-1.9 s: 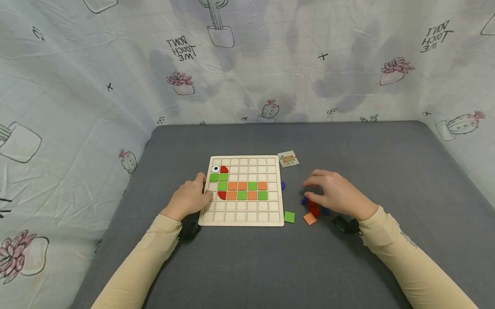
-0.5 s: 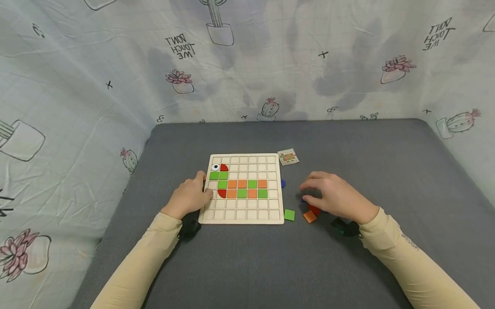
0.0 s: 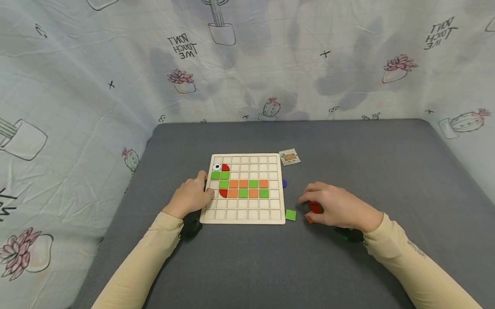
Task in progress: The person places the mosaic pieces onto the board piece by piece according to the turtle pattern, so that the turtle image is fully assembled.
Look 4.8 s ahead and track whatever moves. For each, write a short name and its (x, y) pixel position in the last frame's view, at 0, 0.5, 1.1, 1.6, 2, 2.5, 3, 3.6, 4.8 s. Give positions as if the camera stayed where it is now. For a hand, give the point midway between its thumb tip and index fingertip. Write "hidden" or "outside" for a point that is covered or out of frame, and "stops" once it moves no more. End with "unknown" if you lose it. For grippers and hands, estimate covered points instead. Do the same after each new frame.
green square tile: (291, 215) (291, 215) (291, 215) (291, 215) (291, 215) (291, 215) (291, 215) (291, 215) (284, 203)
right hand: (302, 213) (304, 217) (305, 217) (303, 217) (300, 219) (299, 218) (299, 218) (301, 217) (279, 208)

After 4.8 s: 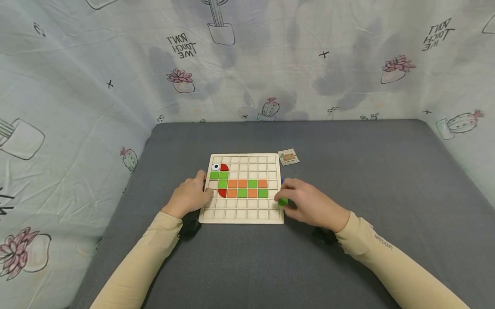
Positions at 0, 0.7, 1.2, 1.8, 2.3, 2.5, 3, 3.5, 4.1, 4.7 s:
green square tile: (283, 202) (247, 177) (241, 172) (245, 172) stops
right hand: (278, 207) (243, 181) (234, 176) (237, 178) (237, 178) (239, 178) (255, 178) (276, 192) (295, 208) (303, 217)

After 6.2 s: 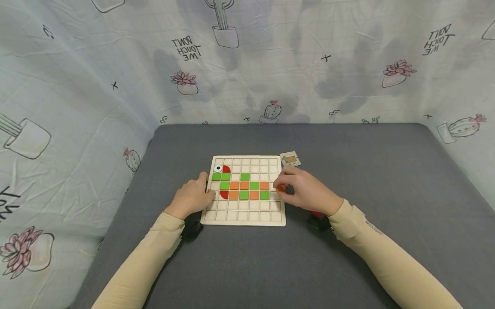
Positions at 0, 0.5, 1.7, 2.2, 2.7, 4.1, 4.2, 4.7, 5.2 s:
orange square tile: (281, 187) (264, 177) (256, 176) stops
right hand: (276, 194) (258, 183) (249, 180) (250, 180) (251, 178) (300, 195) (303, 197) (312, 207) (311, 210)

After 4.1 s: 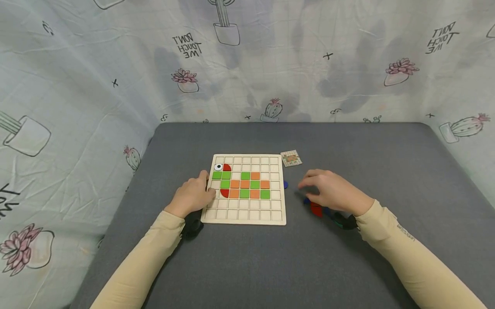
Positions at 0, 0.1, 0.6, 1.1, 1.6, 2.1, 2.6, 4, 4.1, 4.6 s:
red quarter-circle tile: (317, 211) (317, 211) (317, 211) (316, 211) (310, 211) (306, 211) (306, 211) (253, 175) (249, 174) (237, 174)
right hand: (302, 194) (305, 197) (314, 207) (313, 210) (308, 213) (303, 213) (305, 213) (247, 181) (243, 179) (231, 178)

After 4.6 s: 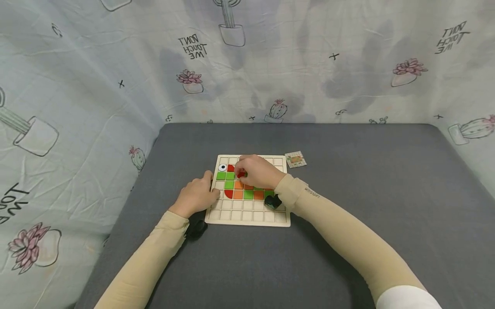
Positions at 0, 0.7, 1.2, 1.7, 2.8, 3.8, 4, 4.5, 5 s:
red quarter-circle tile: (320, 206) (320, 206) (320, 206) (320, 206) (320, 206) (318, 201) (319, 200) (321, 197) (323, 196)
right hand: (235, 179) (235, 179) (236, 180) (248, 176) (296, 185) (311, 199) (311, 201) (314, 198) (317, 202)

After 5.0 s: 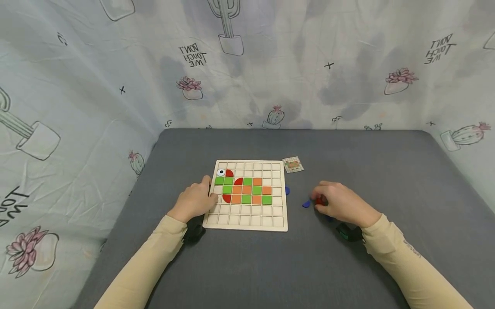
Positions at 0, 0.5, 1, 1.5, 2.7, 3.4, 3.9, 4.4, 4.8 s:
red quarter-circle tile: (319, 200) (320, 201) (320, 200) (320, 198) (275, 179) (268, 178) (266, 182) stops
right hand: (314, 206) (314, 207) (314, 207) (315, 205) (269, 185) (262, 184) (265, 185) (266, 184) (278, 185)

